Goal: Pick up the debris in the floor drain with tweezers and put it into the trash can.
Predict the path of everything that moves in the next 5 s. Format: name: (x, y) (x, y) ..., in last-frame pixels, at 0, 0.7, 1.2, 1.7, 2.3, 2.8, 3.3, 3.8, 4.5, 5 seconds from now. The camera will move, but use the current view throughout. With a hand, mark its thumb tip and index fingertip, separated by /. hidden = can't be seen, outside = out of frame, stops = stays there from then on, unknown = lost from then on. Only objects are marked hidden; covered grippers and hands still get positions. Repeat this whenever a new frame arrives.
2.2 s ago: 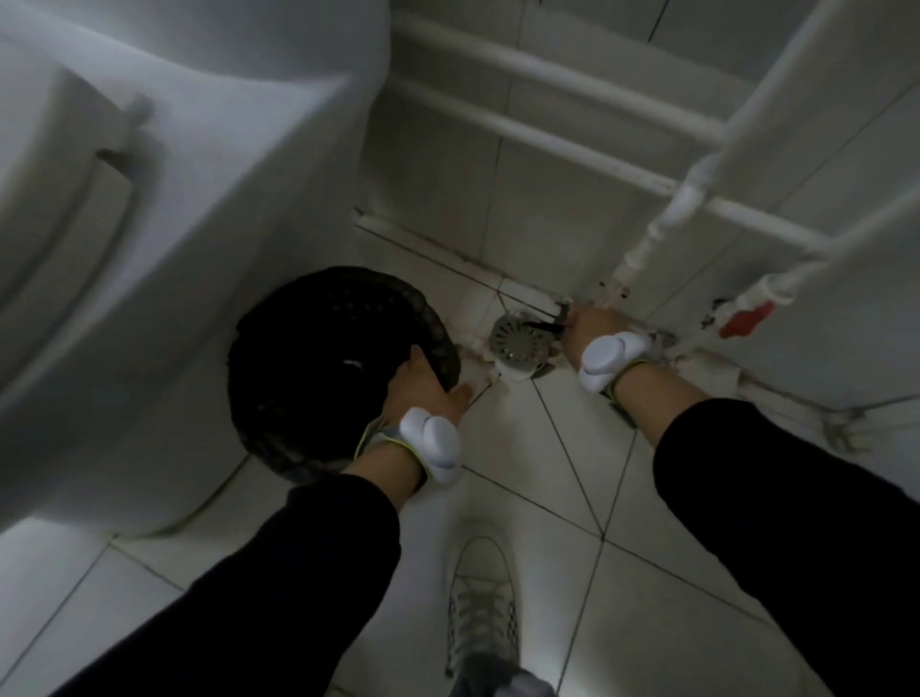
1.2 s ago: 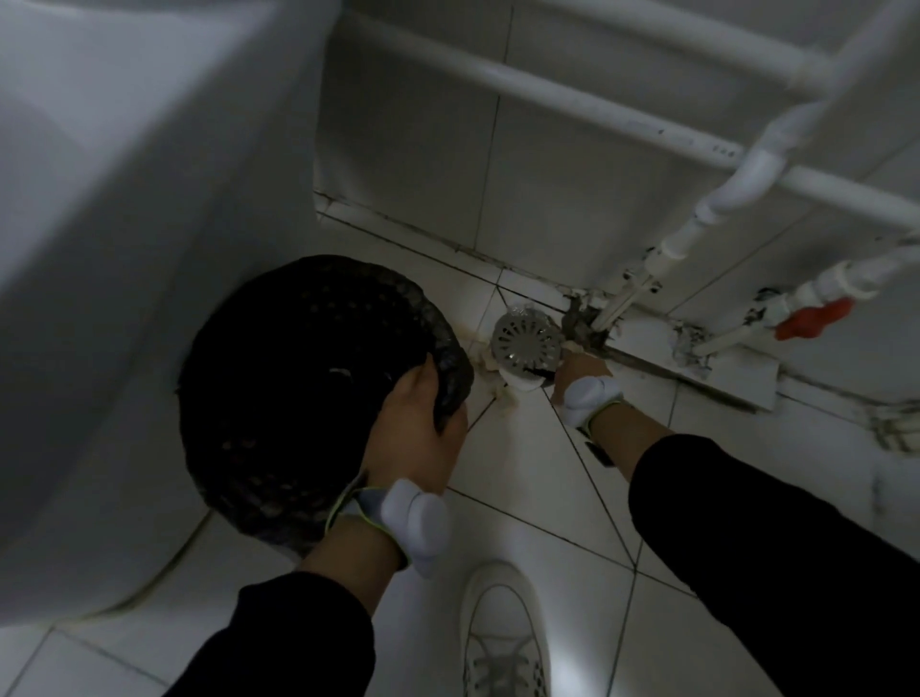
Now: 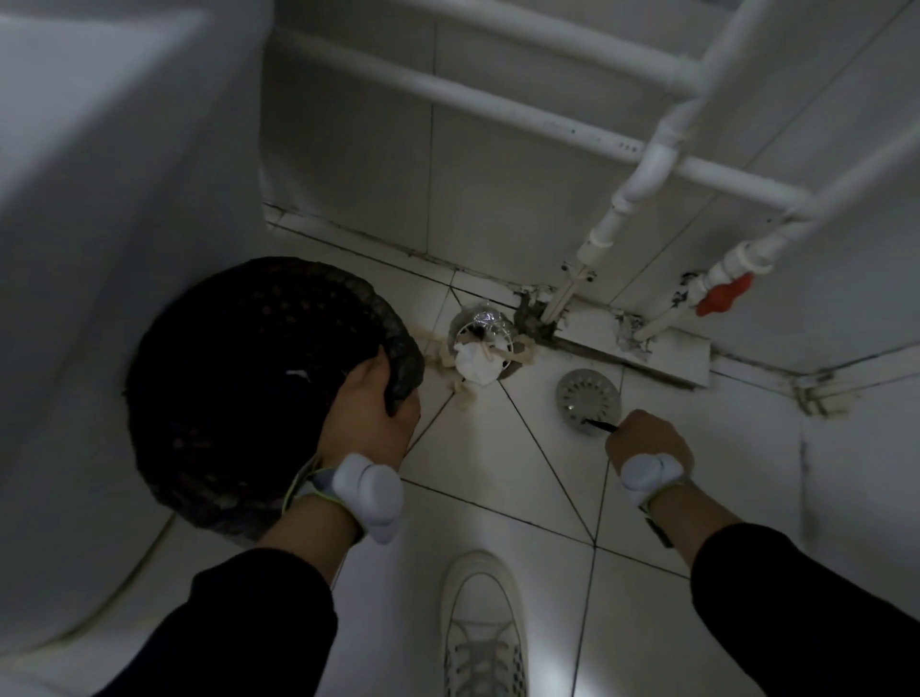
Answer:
black tweezers: (601, 425) (544, 357) (536, 342) (523, 274) (388, 318) (527, 365) (507, 376) (502, 362) (431, 299) (481, 289)
round slotted metal drain cover: (588, 401) hidden hidden (566, 380) stops
white tissue piece: (479, 362) (479, 362) (479, 362) (479, 362) (479, 362) (479, 362) (479, 362) (474, 341) (383, 274) (304, 348)
long beige scrap: (509, 354) (509, 354) (513, 333) (501, 266) (315, 393) stops
left hand: (416, 385)/(389, 339) (415, 384)/(394, 342) (419, 384)/(397, 340) (427, 402)/(387, 346) (400, 408)/(384, 356) (416, 391)/(392, 347) (422, 392)/(398, 345) stops
right hand: (622, 434)/(618, 450) (547, 379)/(555, 372) (552, 350)/(548, 358) (542, 289)/(531, 302) (399, 306)/(402, 310) (535, 390)/(541, 379) (507, 400)/(521, 393) (520, 384)/(511, 386) (450, 305)/(443, 324) (497, 297)/(489, 306)

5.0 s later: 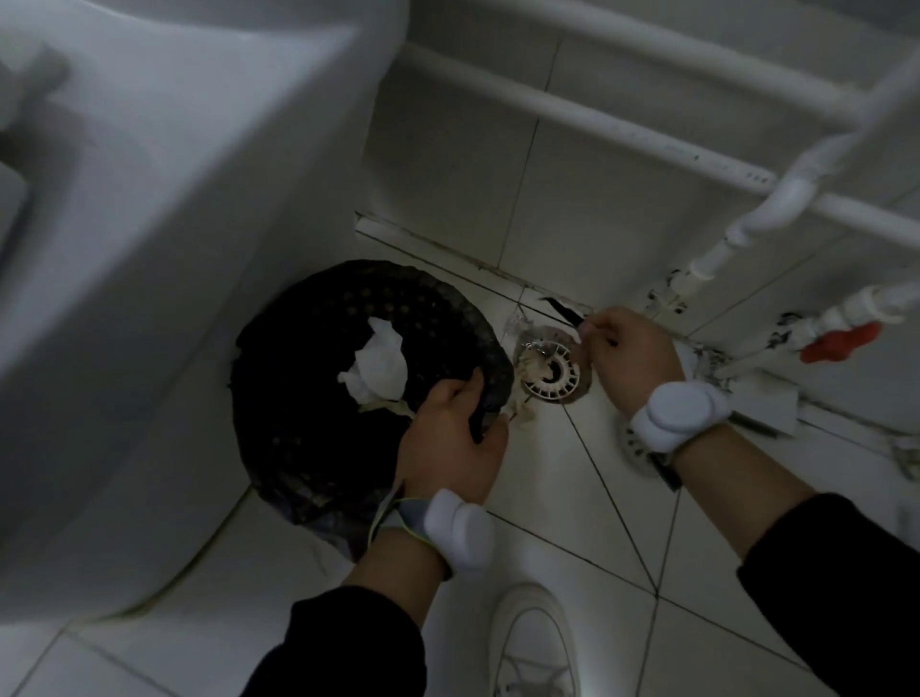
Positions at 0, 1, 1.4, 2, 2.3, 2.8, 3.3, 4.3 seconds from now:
black tweezers: (568, 313) (593, 361) (497, 311) (565, 390) (557, 407) (545, 382) (597, 365) (553, 289)
short beige strip: hidden hidden (448, 294) (425, 366) stops
tangled clump of beige scraps: (533, 368) (533, 368) (533, 368) (533, 368) (533, 368) (530, 373) (558, 357) (379, 366)
right hand: (584, 323)/(574, 331) (610, 372)/(612, 374) (510, 316)/(505, 325) (569, 408)/(560, 408) (548, 398)/(553, 404) (539, 398)/(543, 398) (598, 381)/(591, 384) (562, 308)/(552, 323)

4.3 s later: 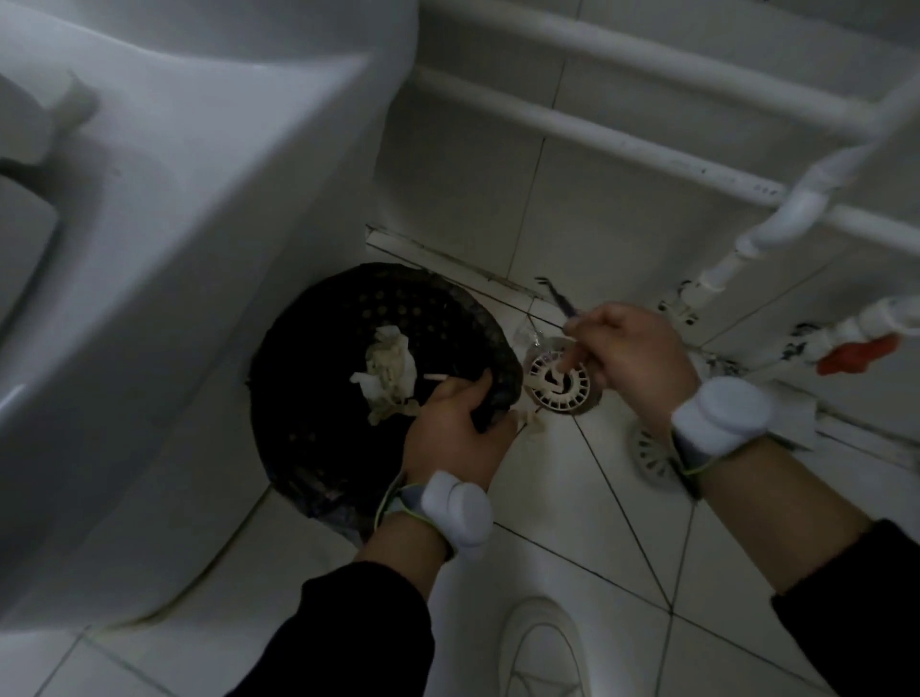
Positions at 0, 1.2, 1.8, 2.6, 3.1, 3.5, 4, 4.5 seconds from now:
black tweezers: (561, 302) (575, 361) (452, 329) (549, 425) (564, 420) (524, 333) (525, 286) (567, 359)
pale folded scrap: (542, 384) (562, 344) (420, 316) hidden hidden hidden (435, 391) (435, 391)
small curled beige scrap: (533, 423) (533, 423) (533, 423) (533, 423) (546, 406) (495, 296) (344, 401) (344, 401)
left hand: (514, 411)/(496, 365) (515, 414)/(495, 369) (517, 409)/(507, 381) (511, 410)/(491, 364) (514, 411)/(491, 366) (520, 414)/(501, 371) (518, 411)/(496, 368) (515, 412)/(493, 368)
right hand: (570, 321)/(560, 336) (590, 387)/(586, 375) (467, 320)/(461, 322) (561, 436)/(570, 440) (578, 428)/(575, 439) (537, 351)/(543, 372) (542, 303)/(529, 312) (578, 374)/(579, 372)

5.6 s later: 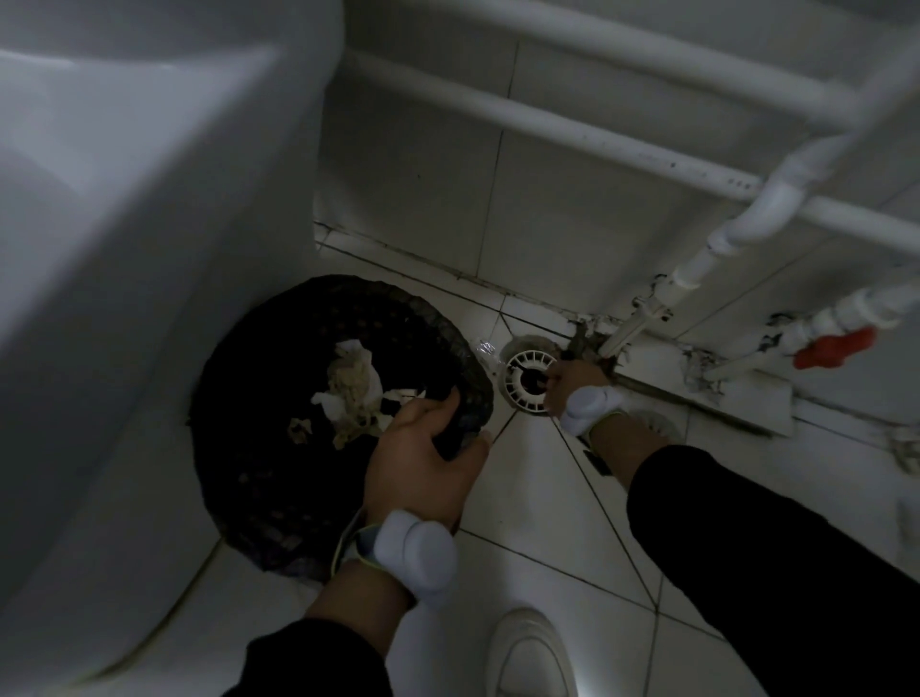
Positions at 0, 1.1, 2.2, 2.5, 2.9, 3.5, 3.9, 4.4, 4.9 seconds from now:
black tweezers: (538, 375) (516, 394) (509, 354) (502, 366) (521, 371) (534, 306) (440, 348) (606, 359) (581, 347)
clear plastic wrapper scrap: (487, 352) (487, 352) (487, 352) (487, 352) (491, 362) (489, 291) (357, 440) stops
right hand: (552, 384)/(551, 376) (527, 399)/(515, 397) (530, 360)/(531, 354) (519, 366)/(518, 362) (543, 374)/(541, 365) (554, 310)/(542, 309) (449, 341)/(434, 337) (623, 367)/(615, 362) (591, 366)/(592, 365)

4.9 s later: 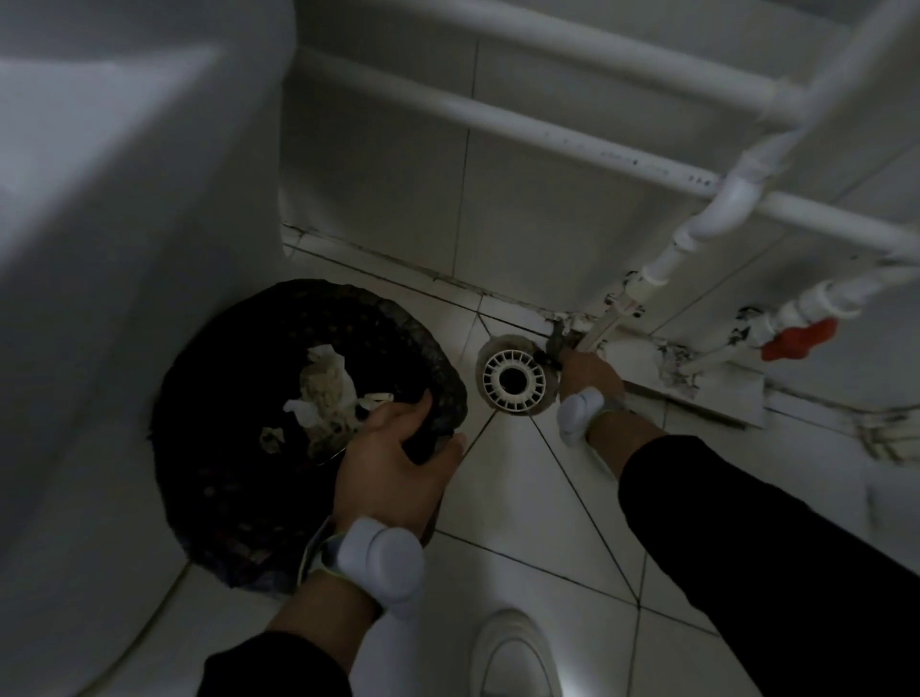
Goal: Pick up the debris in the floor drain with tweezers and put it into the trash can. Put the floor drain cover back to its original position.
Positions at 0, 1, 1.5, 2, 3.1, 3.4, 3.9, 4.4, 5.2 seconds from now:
black tweezers: (558, 345) (452, 310) (434, 316) (567, 398) (645, 480) (648, 485) (621, 466) (551, 412) (538, 409)
round slotted metal drain cover: (613, 442) (613, 442) (613, 442) (613, 442) (613, 442) (794, 545) (680, 480) (566, 399) (530, 387)
small dark clump of debris: (555, 331) (410, 295) hidden hidden hidden hidden hidden hidden hidden
left hand: (459, 435)/(433, 388) (461, 433)/(435, 386) (460, 432)/(436, 385) (463, 438)/(431, 389) (442, 469)/(427, 422) (443, 470)/(426, 424) (432, 464)/(418, 418) (449, 460)/(429, 411) (449, 457)/(431, 407)
right hand: (568, 364)/(569, 363) (483, 308)/(465, 313) (466, 319)/(447, 304) (589, 411)/(577, 402) (673, 497)/(660, 508) (670, 488)/(673, 510) (653, 478)/(640, 474) (588, 414)/(574, 416) (569, 397)/(560, 413)

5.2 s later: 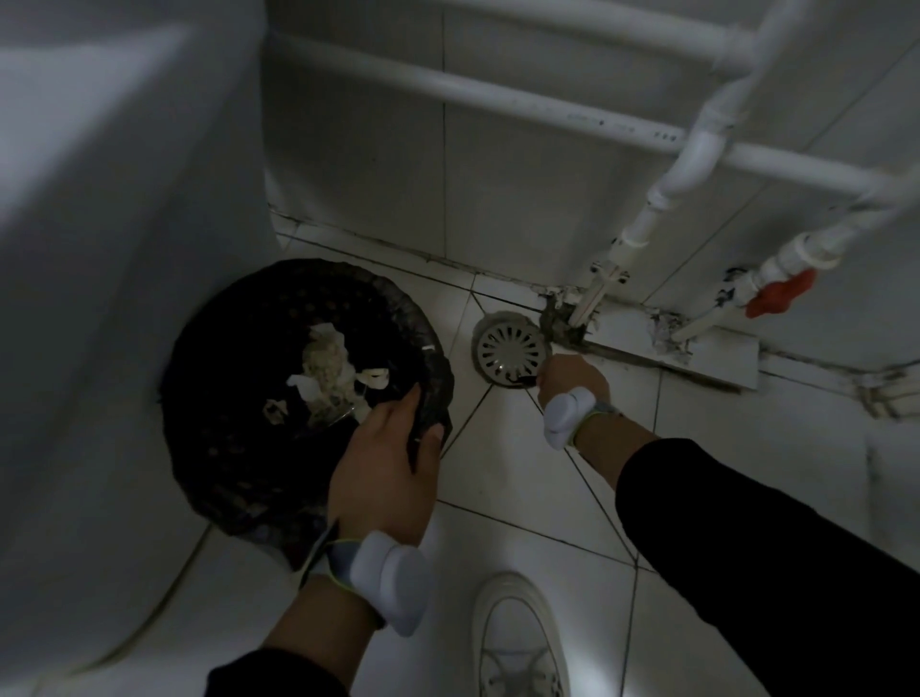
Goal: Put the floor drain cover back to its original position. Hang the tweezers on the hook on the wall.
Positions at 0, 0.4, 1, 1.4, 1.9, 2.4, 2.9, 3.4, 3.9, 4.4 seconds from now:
black tweezers: (529, 379) (530, 381) (524, 392) (525, 385) (538, 373) outside hidden hidden hidden hidden
left hand: (435, 419)/(417, 374) (436, 421)/(418, 377) (436, 421)/(418, 376) (436, 421)/(418, 375) (452, 427)/(405, 374) unknown
right hand: (560, 367)/(550, 382) (548, 382)/(550, 378) (555, 378)/(543, 401) (543, 381)/(545, 379) (561, 361)/(557, 369) outside unknown

